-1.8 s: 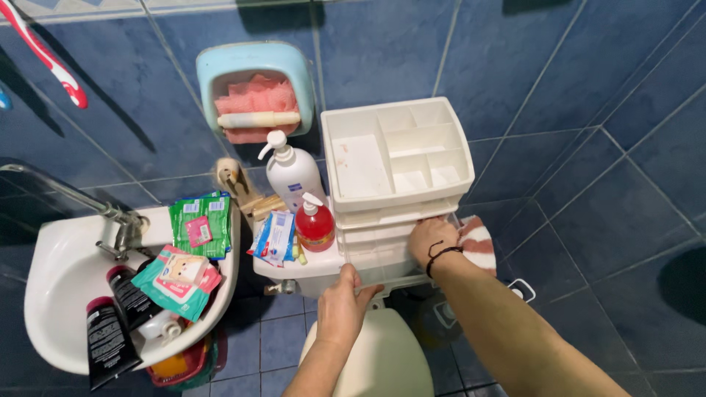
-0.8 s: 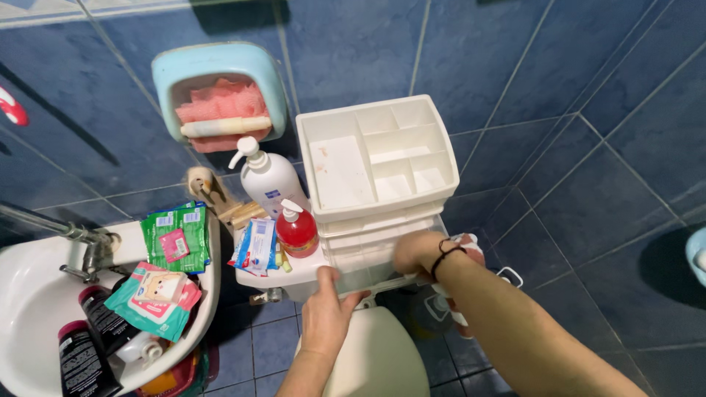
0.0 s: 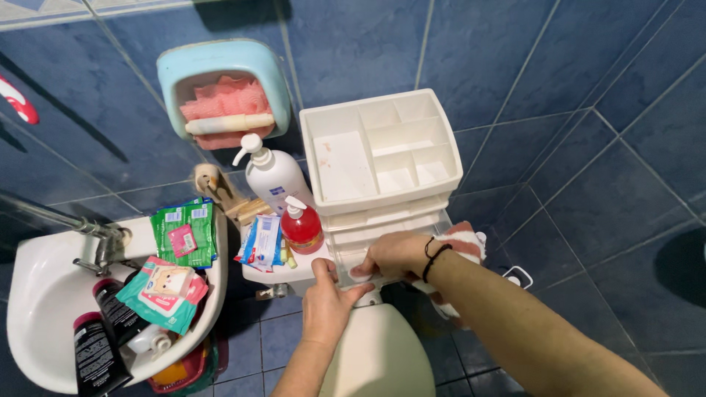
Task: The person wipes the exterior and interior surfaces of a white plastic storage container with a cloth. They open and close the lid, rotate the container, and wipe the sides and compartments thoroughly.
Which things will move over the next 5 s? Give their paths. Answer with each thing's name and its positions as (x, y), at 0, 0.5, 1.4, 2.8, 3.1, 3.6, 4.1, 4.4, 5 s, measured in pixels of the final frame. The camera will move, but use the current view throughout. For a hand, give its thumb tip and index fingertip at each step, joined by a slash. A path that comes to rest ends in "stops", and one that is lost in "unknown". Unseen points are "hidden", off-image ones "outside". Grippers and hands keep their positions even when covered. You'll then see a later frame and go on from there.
brown and white striped cloth: (461, 243) (464, 243) (461, 241) (467, 323) (469, 298) (378, 328) (345, 278) (351, 297) (351, 298)
clear plastic drawer: (378, 256) (382, 254) (383, 255) (387, 255) (392, 254) (387, 253) (394, 252) (398, 247) (400, 244)
left hand: (372, 287)/(330, 268) (369, 286)/(329, 269) (373, 287)/(333, 261) (370, 283)/(344, 271) (368, 284)/(345, 271) (373, 286)/(379, 281) (354, 256)/(348, 246) (373, 256)/(377, 257) (376, 262)/(387, 262)
right hand: (359, 275)/(385, 276) (347, 248)/(376, 265) (370, 275)/(351, 283) (473, 265)/(455, 248) (503, 295)/(488, 273) (437, 263)/(421, 246) (440, 246)/(451, 251) (435, 243)/(447, 245) (431, 241)/(449, 246)

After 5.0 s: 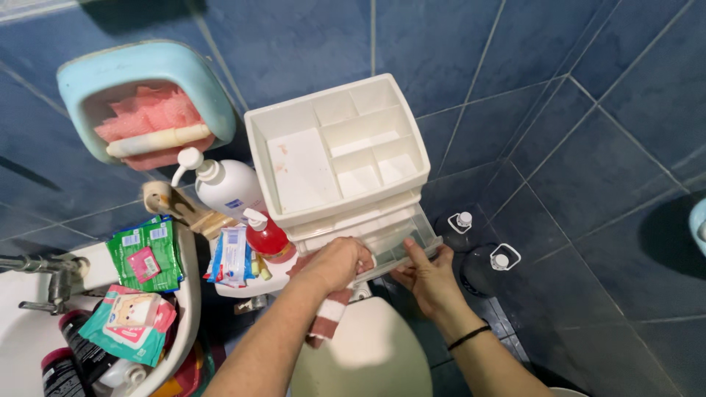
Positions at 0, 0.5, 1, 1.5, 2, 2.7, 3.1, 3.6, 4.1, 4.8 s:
brown and white striped cloth: (329, 309) (332, 299) (288, 277) (300, 263) (305, 285) (304, 303) (269, 368) (337, 351) (408, 296) (358, 318)
clear plastic drawer: (376, 245) (371, 247) (371, 244) (371, 237) (367, 233) (353, 261) (353, 261) (353, 261) (357, 248) (368, 240)
left hand: (352, 267)/(364, 265) (358, 253)/(364, 252) (367, 246)/(372, 247) (411, 227)/(412, 225) (359, 285)/(359, 282) (292, 292)/(291, 290) (244, 319)/(244, 312) (271, 339)/(305, 327) (298, 280)/(285, 251) (308, 266)/(302, 260)
right hand: (407, 240)/(428, 240) (407, 242)/(430, 240) (415, 237)/(417, 236) (419, 229)/(411, 231) (417, 220)/(395, 231) (348, 253)/(304, 246) (317, 268)/(275, 260) (391, 311)/(369, 282) (379, 275)/(388, 245) (307, 281)/(307, 259)

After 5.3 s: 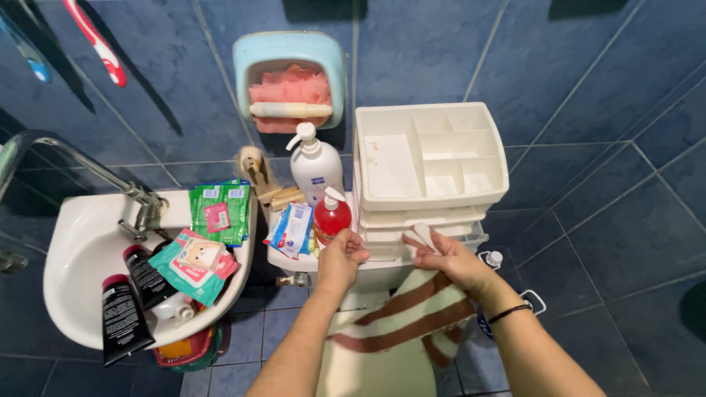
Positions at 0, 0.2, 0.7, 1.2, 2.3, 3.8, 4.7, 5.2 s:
brown and white striped cloth: (410, 307) (446, 303) (488, 288) (480, 287) (465, 284) (498, 228) (490, 230) (480, 265)
clear plastic drawer: (419, 244) (420, 242) (424, 243) (426, 240) (414, 230) stops
clear plastic drawer: hidden hidden hidden hidden (406, 245) (418, 265) (422, 269) (408, 269)
left hand: (367, 253)/(358, 241) (380, 258)/(374, 241) (383, 253)/(391, 246) (387, 249)/(388, 244) (402, 267)/(396, 254) (417, 286)/(416, 290) (395, 305)/(376, 285) (395, 299)/(373, 288)
right hand: (413, 261)/(402, 233) (412, 271)/(407, 246) (470, 237)/(470, 235) (500, 241)/(522, 230) (474, 250)/(475, 237) (496, 209)/(491, 192) (499, 227)/(491, 213) (417, 278)/(416, 266)

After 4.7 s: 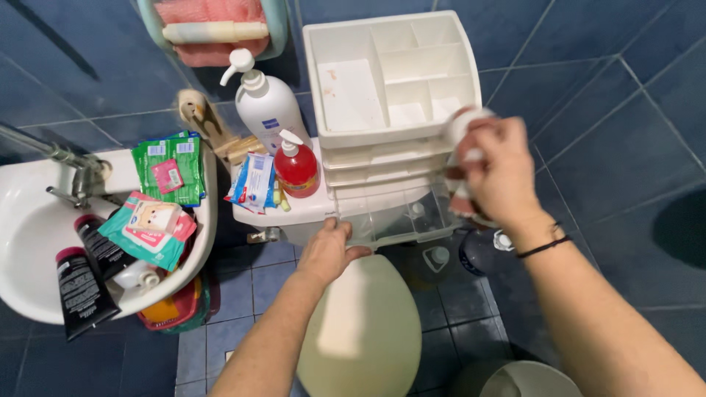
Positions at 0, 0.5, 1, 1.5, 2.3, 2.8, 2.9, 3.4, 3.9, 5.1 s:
brown and white striped cloth: (463, 165) (457, 207) (454, 198) (458, 210) (434, 209) (435, 208) (431, 209) (442, 199) (457, 201) (472, 238)
clear plastic drawer: (395, 215) (380, 216) (380, 209) (379, 211) (380, 209) (379, 214) (376, 209) (376, 212) (379, 211) (387, 194)
left hand: (368, 255)/(347, 235) (369, 249)/(345, 239) (367, 244)/(342, 239) (362, 247)/(342, 242) (357, 248)/(336, 240) (357, 247)/(334, 223) (356, 248)/(335, 220) (364, 244)/(340, 231) (364, 245)/(338, 233) (357, 212)/(335, 198)
right hand: (473, 161)/(464, 146) (392, 225)/(391, 213) (375, 220)/(372, 205) (392, 193)/(400, 194) (356, 223)/(351, 220) (356, 239)/(354, 239) (351, 246)/(346, 242) (375, 229)/(373, 230) (403, 217)/(402, 209) (483, 216)/(467, 207)

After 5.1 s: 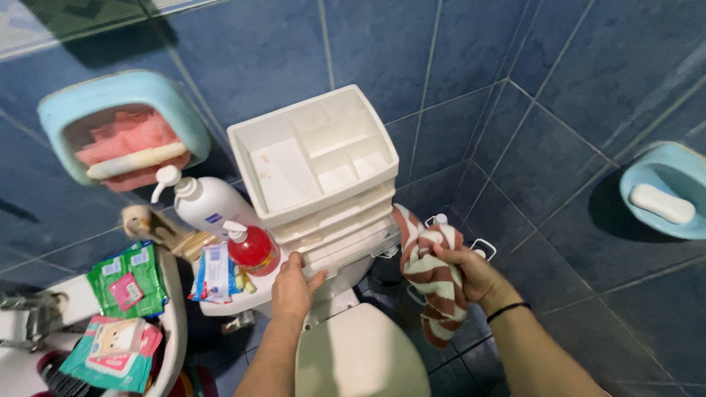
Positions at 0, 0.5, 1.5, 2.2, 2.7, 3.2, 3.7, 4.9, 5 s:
brown and white striped cloth: (432, 270) (433, 301) (321, 319) (324, 268) (384, 248) (388, 250) (410, 238) (417, 187) (418, 176)
white plastic storage organizer: (317, 174) (317, 174) (320, 171) (316, 172) (314, 172) (315, 173) (340, 176) (332, 174) (331, 173)
left hand: (325, 274)/(301, 265) (322, 269)/(296, 250) (310, 209)/(310, 198) (302, 211)/(306, 196) (299, 204)/(305, 211) (300, 218)/(304, 203) (337, 188)/(325, 168) (338, 201)/(318, 152) (338, 201)/(317, 151)
right hand: (435, 248)/(421, 242) (416, 263)/(416, 254) (319, 291)/(321, 270) (322, 266)/(325, 250) (325, 245)/(316, 238) (398, 209)/(409, 172) (409, 221)/(408, 207) (392, 172)/(378, 160) (389, 161)/(377, 149)

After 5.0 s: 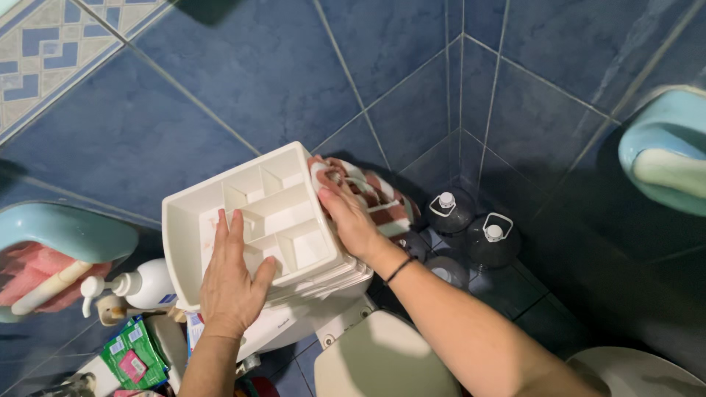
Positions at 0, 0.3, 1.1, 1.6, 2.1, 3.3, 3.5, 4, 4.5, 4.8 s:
brown and white striped cloth: (370, 198) (361, 228) (363, 257) (373, 240) (379, 254) (351, 311) (357, 309) (363, 302) (359, 293) (348, 283)
white plastic storage organizer: (259, 228) (259, 232) (259, 234) (267, 244) (267, 248) (245, 254) (246, 258) (244, 258) (245, 254) (242, 251)
left hand: (273, 260)/(234, 210) (275, 251)/(233, 213) (305, 223)/(290, 208) (310, 222)/(297, 224) (305, 219)/(295, 228) (270, 261)/(292, 253) (269, 262)/(292, 257) stops
right hand: (327, 193)/(317, 176) (348, 216)/(344, 207) (357, 243)/(349, 226) (351, 226)/(355, 205) (350, 232)/(352, 210) (326, 281)/(335, 262) (323, 276)/(341, 271) (331, 276)/(332, 258) (321, 274)/(325, 256) (321, 272)/(323, 257)

